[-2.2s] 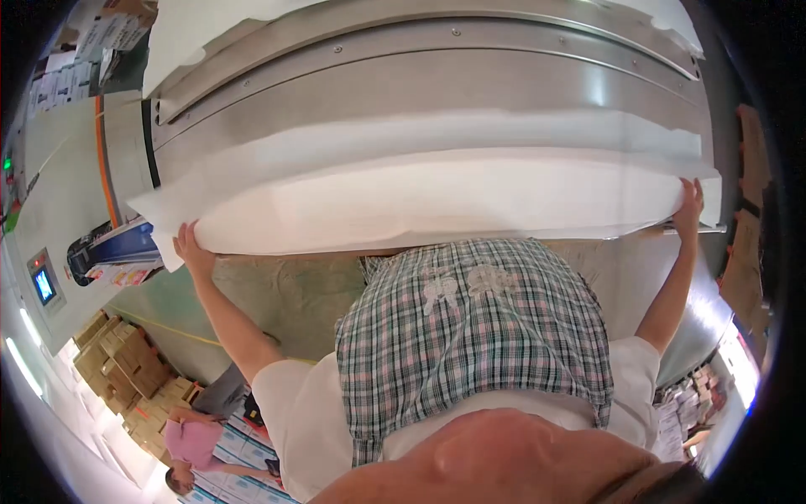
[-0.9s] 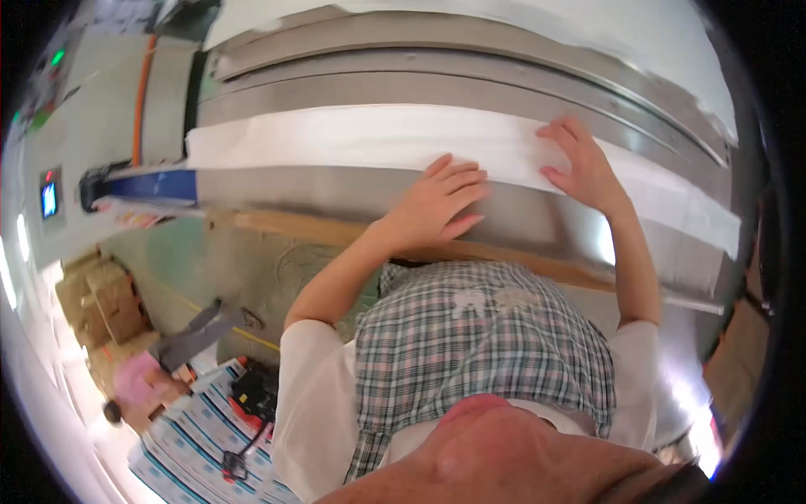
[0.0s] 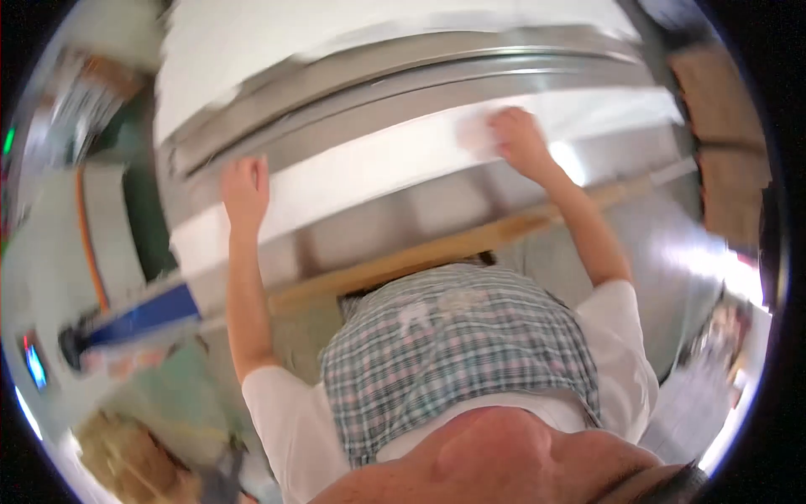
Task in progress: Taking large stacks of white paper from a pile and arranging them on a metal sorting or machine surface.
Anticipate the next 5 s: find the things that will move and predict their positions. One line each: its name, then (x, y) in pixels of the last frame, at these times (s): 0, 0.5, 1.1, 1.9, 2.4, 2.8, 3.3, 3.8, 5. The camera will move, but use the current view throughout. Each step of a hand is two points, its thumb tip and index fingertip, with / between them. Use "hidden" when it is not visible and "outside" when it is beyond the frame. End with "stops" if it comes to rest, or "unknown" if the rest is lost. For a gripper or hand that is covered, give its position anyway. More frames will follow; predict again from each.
long stack of white paper: (397, 156) (448, 164) (484, 139) (491, 136) (422, 235) (421, 245) (446, 210) (439, 188) (167, 306)
left hand: (255, 165)/(251, 171) (213, 251)/(211, 255) (247, 222)/(232, 228) (279, 206)/(262, 212) (247, 256)/(234, 249) (259, 237)/(249, 234) (467, 177)/(447, 183) (456, 158)/(440, 179) (298, 211)/(290, 206)
right hand: (504, 143)/(494, 126) (557, 124)/(551, 109) (603, 102)/(598, 78) (598, 71)/(601, 75) (568, 165)/(557, 146) (502, 161)/(505, 164) (517, 164)/(518, 163) (571, 141)/(556, 144) (364, 159)/(361, 170)

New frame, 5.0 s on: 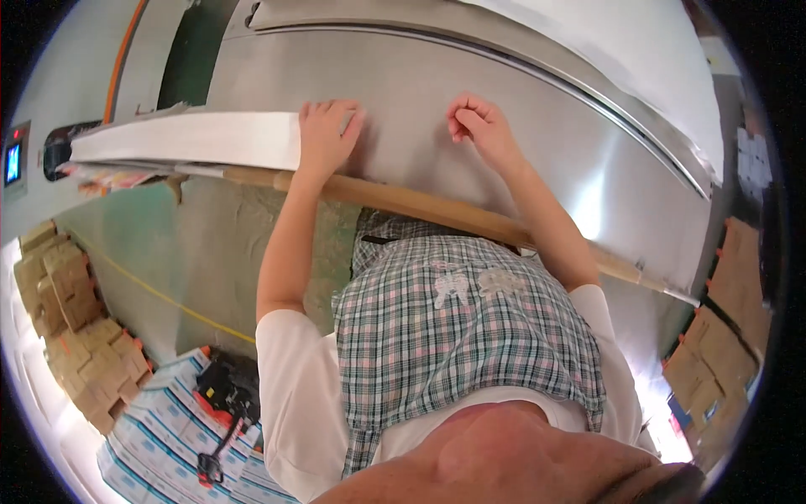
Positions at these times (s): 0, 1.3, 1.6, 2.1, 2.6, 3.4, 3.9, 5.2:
long stack of white paper: (183, 137) (92, 102) (92, 102) hidden hidden hidden hidden hidden
left hand: (365, 116)/(359, 107) (409, 89)/(417, 87) (406, 85)/(412, 83) (414, 93)/(412, 92) (414, 92)/(410, 96) (397, 80)/(402, 88) (306, 11)/(306, 20) outside
right hand: (456, 109)/(446, 116) (421, 88)/(415, 108) (423, 89)/(422, 111) (420, 96)/(424, 111) (419, 96)/(416, 113) (418, 91)/(417, 107) (485, 87)/(477, 92) (546, 88)/(531, 97)

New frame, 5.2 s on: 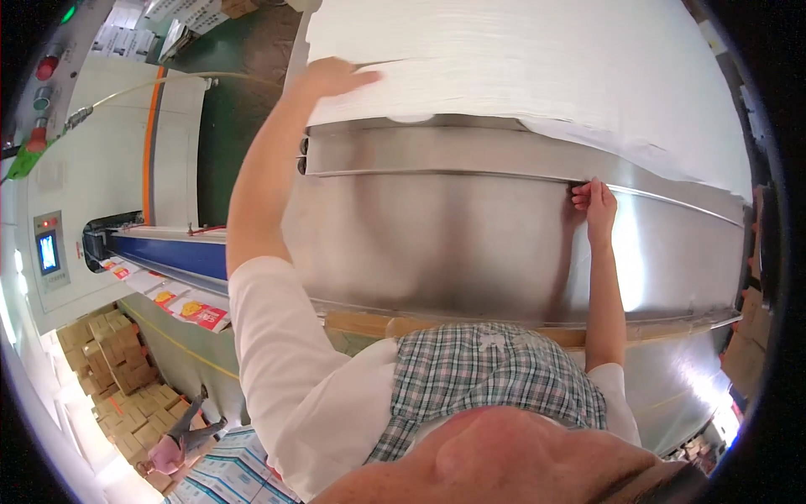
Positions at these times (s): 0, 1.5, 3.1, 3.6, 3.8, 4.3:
long stack of white paper: (504, 101) (612, 121) (628, 288) (619, 280) (618, 244) (594, 230)
left hand: (380, 76)/(358, 73) (371, 126)/(373, 72) (360, 277)/(352, 250) (332, 266)/(335, 228) (358, 221)/(366, 201) (594, 272)/(601, 262)
right hand: (595, 180)/(582, 190) (704, 190)/(698, 148) (718, 285)/(724, 272) (722, 280)/(718, 256) (724, 261)/(714, 247) (696, 206)/(689, 203)

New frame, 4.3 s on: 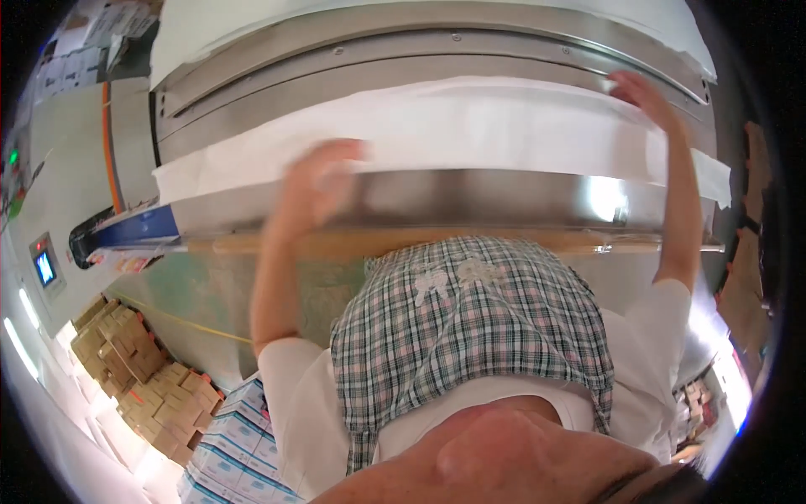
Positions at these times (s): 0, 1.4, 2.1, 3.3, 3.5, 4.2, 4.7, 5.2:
long stack of white paper: (453, 129) (333, 133) (338, 132) (445, 119) (429, 111) (371, 141) (259, 204) (169, 234)
left hand: (338, 171)/(348, 157) (190, 167)/(186, 155) (190, 160)/(182, 151) (213, 159)/(208, 160) (231, 150)/(225, 148) (217, 171)/(207, 163) (250, 197)/(232, 191) (257, 208)/(242, 197)
right hand: (617, 80)/(607, 79) (240, 167)/(231, 155) (243, 176)/(235, 171) (667, 126)/(674, 107) (700, 145)/(706, 142) (628, 98)/(626, 95) (468, 150)/(470, 132) (314, 173)/(331, 158)

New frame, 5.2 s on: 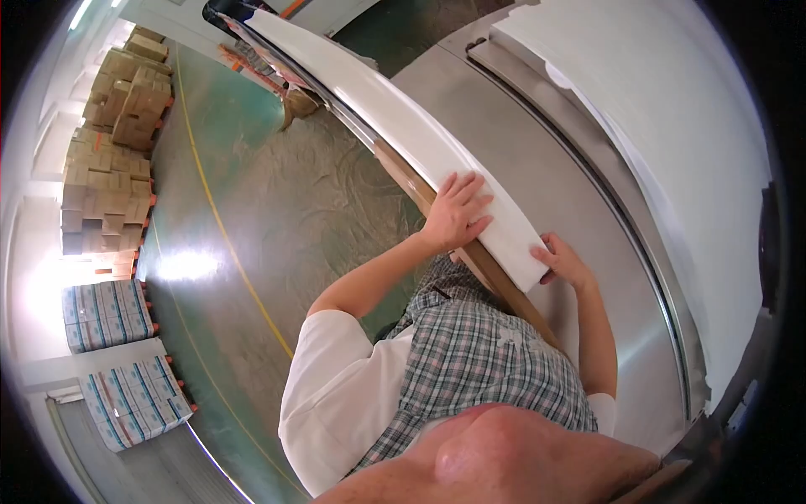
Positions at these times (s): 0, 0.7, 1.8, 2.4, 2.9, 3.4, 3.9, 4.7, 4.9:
long stack of white paper: (397, 120) outside outside outside hidden hidden hidden hidden hidden
long stack of white paper: hidden hidden (619, 132) (626, 167) (644, 190) (673, 244) (688, 248) (592, 348) (578, 345)
left hand: (483, 215)/(487, 196) (490, 27)/(490, 27) (548, 53)/(537, 49) (555, 114)/(579, 90) (532, 93)/(555, 66) (511, 81)/(535, 56) (515, 54)/(529, 36) (419, 140)/(432, 118) (411, 154)/(425, 132)
right hand: (535, 249)/(537, 248) (628, 238)/(616, 239) (630, 244)/(620, 253) (584, 91)/(585, 95) (682, 242)/(686, 243) (698, 379)/(712, 350) (711, 380)/(722, 371) (636, 463)/(650, 448) (622, 464)/(635, 448)

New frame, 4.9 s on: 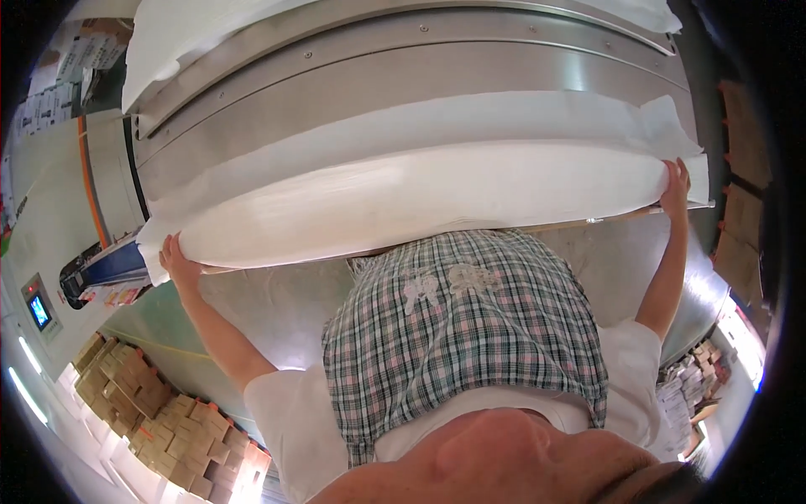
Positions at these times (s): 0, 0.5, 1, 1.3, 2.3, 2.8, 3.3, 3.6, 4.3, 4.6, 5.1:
long stack of white paper: (435, 189) (427, 136) (411, 128) (365, 121) (242, 167) (229, 170) (242, 160) (280, 147) (362, 125) (403, 112) (417, 107)
left hand: (192, 251)/(178, 233) (173, 212)/(185, 189) (245, 179)/(241, 161) (327, 189)/(316, 162) (158, 188)/(152, 173) (144, 221)/(139, 217) (155, 190)/(151, 181) (192, 161)/(184, 152) (178, 196)/(175, 191) (215, 170)/(208, 168) (248, 153)/(238, 150)
right hand: (673, 188)/(667, 160) (675, 128)/(652, 107) (623, 65)/(616, 50) (336, 133)/(317, 111) (326, 152)/(313, 150) (327, 153)/(311, 152) (325, 146)/(312, 141) (336, 152)/(319, 140) (542, 90)/(538, 70) (620, 86)/(618, 72) (666, 75)/(663, 73)

